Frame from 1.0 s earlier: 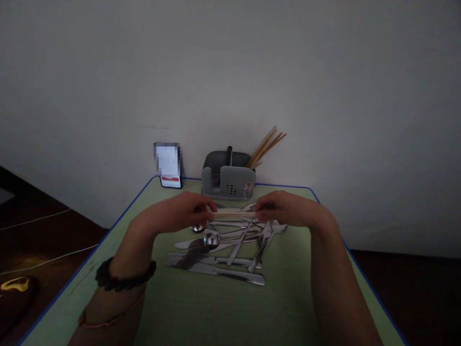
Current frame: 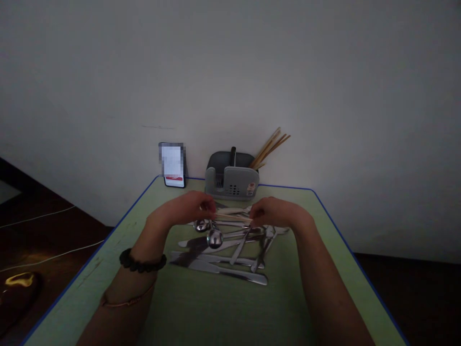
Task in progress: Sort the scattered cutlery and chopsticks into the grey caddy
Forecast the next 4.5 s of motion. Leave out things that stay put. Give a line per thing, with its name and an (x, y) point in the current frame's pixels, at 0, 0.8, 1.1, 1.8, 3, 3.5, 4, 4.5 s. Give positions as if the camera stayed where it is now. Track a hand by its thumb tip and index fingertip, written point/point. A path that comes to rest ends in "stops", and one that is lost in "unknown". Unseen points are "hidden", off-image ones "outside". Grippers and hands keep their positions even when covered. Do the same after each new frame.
round steel soup spoon: (226, 237) (226, 237) (226, 237) (226, 237) (226, 237) (218, 242) (211, 247) (203, 242)
large steel spoon: hidden (275, 237) (275, 237) (275, 237) (271, 238) (284, 249) stops
left hand: (216, 214)/(213, 213) (222, 254)/(223, 219) (215, 253)/(219, 223) (207, 225)/(203, 216) (208, 228)/(204, 205) (213, 246)/(217, 226) (212, 251)/(207, 242) (201, 243)/(200, 239)
right hand: (254, 226)/(252, 224) (230, 249)/(235, 222) (231, 252)/(232, 223) (232, 237)/(233, 220) (219, 249)/(223, 228) (230, 238)/(236, 235) (240, 231)/(239, 220) (237, 230)/(231, 225)

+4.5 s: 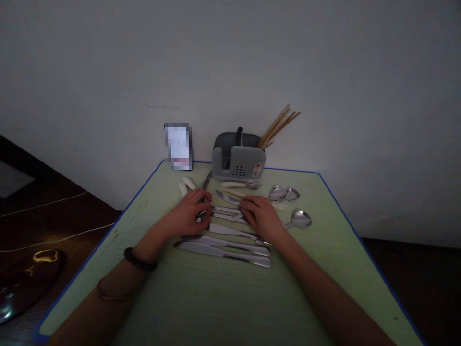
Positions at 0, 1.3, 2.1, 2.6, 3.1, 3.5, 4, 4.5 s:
small steel spoon: (205, 185) (205, 185) (200, 185) (195, 180) (191, 181) (192, 179) (191, 179) (194, 181)
round steel soup spoon: (212, 217) (217, 218) (187, 211) stops
left hand: (211, 219)/(210, 216) (211, 221)/(203, 219) (203, 199)/(205, 194) (188, 192)/(191, 183) (186, 191)/(183, 191) (185, 192)/(183, 183) (185, 187)/(183, 189) (199, 193)/(195, 193)
right hand: (245, 208)/(238, 204) (251, 202)/(245, 196) (245, 204)/(241, 202) (240, 209)/(237, 209) stops

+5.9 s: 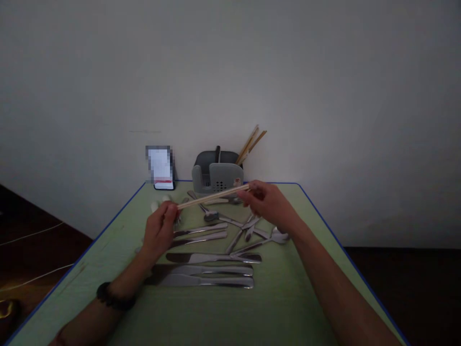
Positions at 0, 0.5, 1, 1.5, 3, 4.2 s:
pair of pale chopsticks: (214, 196) (240, 156) (234, 163) (241, 176) (244, 147) (244, 147)
white-handled fork: (222, 201) (222, 201) (222, 201) (222, 201) (222, 201) (225, 217)
left hand: (177, 206)/(179, 216) (202, 170)/(192, 187) (193, 170)/(196, 174) (214, 168)/(214, 163) (202, 208)/(202, 209) (181, 222)/(182, 222)
right hand: (236, 190)/(239, 196) (250, 148)/(249, 151) (255, 157)/(258, 160) (236, 172)/(237, 180) (236, 207)/(234, 200) (227, 222)/(233, 216)

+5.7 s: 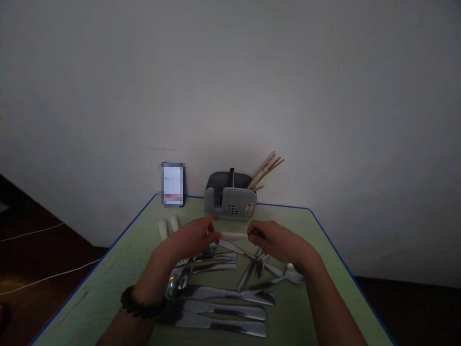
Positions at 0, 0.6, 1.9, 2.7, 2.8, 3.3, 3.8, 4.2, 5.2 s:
white-handled fork: (241, 236) (238, 231) (248, 243) (241, 229) (241, 231) (242, 230) (243, 229) (243, 226) (251, 210)
left hand: (219, 233)/(220, 224) (239, 226)/(235, 223) (204, 235)/(202, 233) (230, 228)/(228, 219) (229, 228)/(230, 219) (231, 231)/(231, 222) (229, 227)/(230, 222) (229, 227)/(231, 223) (228, 222)/(224, 235)
right hand: (253, 237)/(250, 241) (243, 245)/(246, 250) (248, 247)/(251, 252) (242, 235)/(242, 237) (242, 237)/(243, 238) (240, 238)/(243, 240) (244, 236)/(241, 237) (243, 231)/(238, 232) (266, 204)/(268, 197)

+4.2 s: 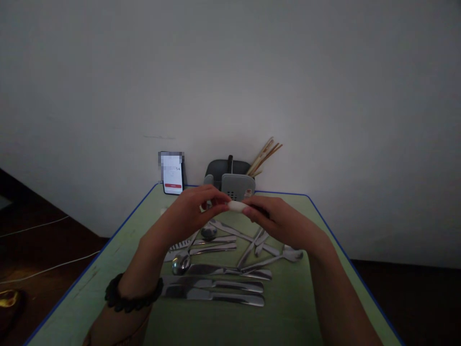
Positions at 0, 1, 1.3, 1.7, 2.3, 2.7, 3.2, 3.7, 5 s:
white-handled fork: (241, 208) (249, 191) (227, 141) (208, 168) stops
white-handled fork: (163, 216) (163, 216) (163, 216) (163, 216) (163, 216) (163, 216) (163, 216) (163, 216) (161, 234)
left hand: (228, 207)/(230, 204) (227, 203)/(223, 216) (210, 190)/(208, 174) (208, 195)/(207, 175) (209, 196)/(206, 176) (209, 197)/(206, 176) (210, 207)/(209, 188) (215, 223)/(213, 216) (171, 218)/(170, 221)
right hand: (241, 209)/(237, 212) (263, 180)/(265, 175) (231, 137)/(232, 130) (209, 163)/(209, 161) (211, 165)/(210, 162) (210, 161)/(205, 156) (235, 203)/(232, 201) (238, 219)/(238, 214) (226, 230)/(226, 225)

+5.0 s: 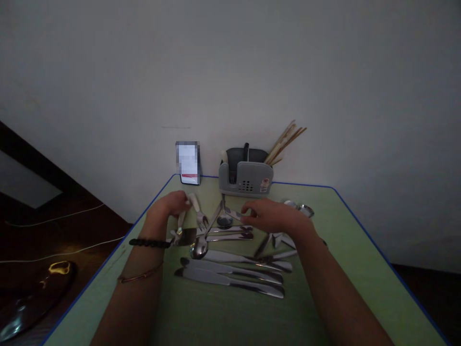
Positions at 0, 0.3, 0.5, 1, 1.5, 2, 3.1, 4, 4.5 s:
white-handled fork: (181, 221) (200, 205) (225, 201) (232, 211) (239, 197) (247, 191) (254, 175) (252, 178) (248, 187)
left hand: (189, 207)/(188, 209) (206, 197)/(207, 195) (233, 202)/(231, 194) (245, 211)/(233, 214) (244, 198)/(245, 198) (244, 195)/(234, 208) (247, 197)/(237, 203) (245, 206)/(244, 205) (244, 213)/(246, 209)
right hand: (243, 219)/(243, 215) (239, 214)/(238, 211) (238, 201)/(236, 201) (241, 188)/(245, 197) (250, 186)/(250, 194) (258, 188)/(254, 183) (267, 154)/(269, 161) (267, 159)/(263, 160) (258, 168)/(255, 169)

